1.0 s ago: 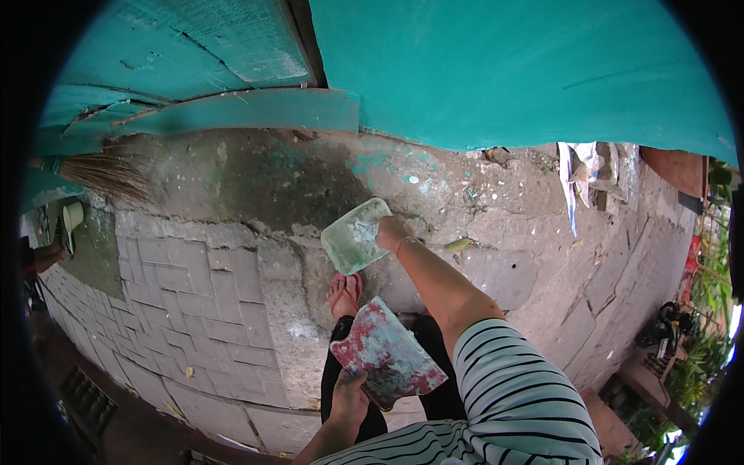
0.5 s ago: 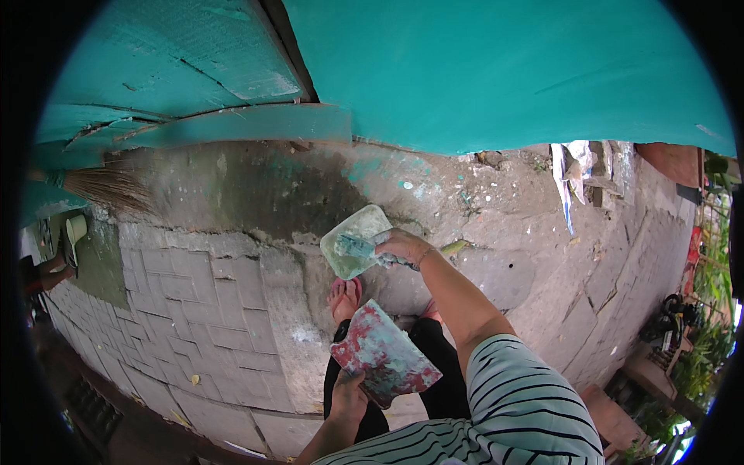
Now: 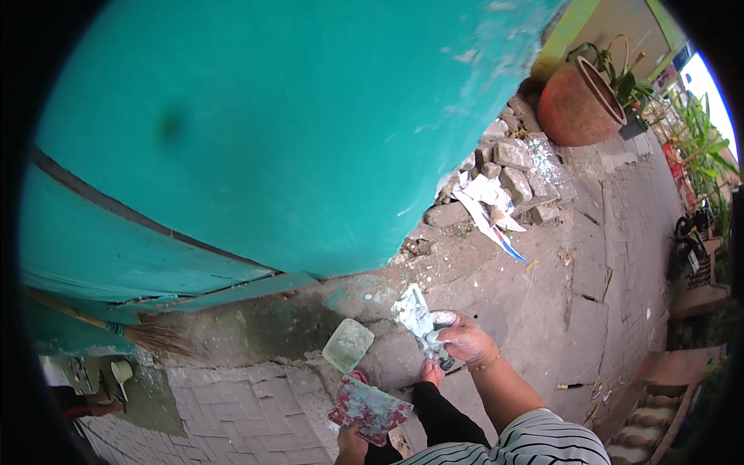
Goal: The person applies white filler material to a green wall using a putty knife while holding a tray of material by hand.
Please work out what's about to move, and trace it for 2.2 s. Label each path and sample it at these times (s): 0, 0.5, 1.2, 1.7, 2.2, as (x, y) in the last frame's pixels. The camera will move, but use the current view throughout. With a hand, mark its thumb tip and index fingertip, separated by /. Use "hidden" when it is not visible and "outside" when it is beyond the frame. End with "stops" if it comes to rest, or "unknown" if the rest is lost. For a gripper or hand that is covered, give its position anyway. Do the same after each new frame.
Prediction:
filler-covered putty knife: (423, 324) (522, 217) (506, 129) (519, 108) (560, 181)
red paint-stained wide scraper tray: (370, 409) (346, 400) (322, 393) (326, 394) (328, 393)
left hand: (357, 420)/(353, 408) (333, 414)/(334, 410) (300, 407)/(305, 396) stops
right hand: (436, 335)/(421, 319) (539, 245)/(516, 197) (491, 158)/(508, 113) (479, 146)/(522, 92) (561, 215)/(550, 160)

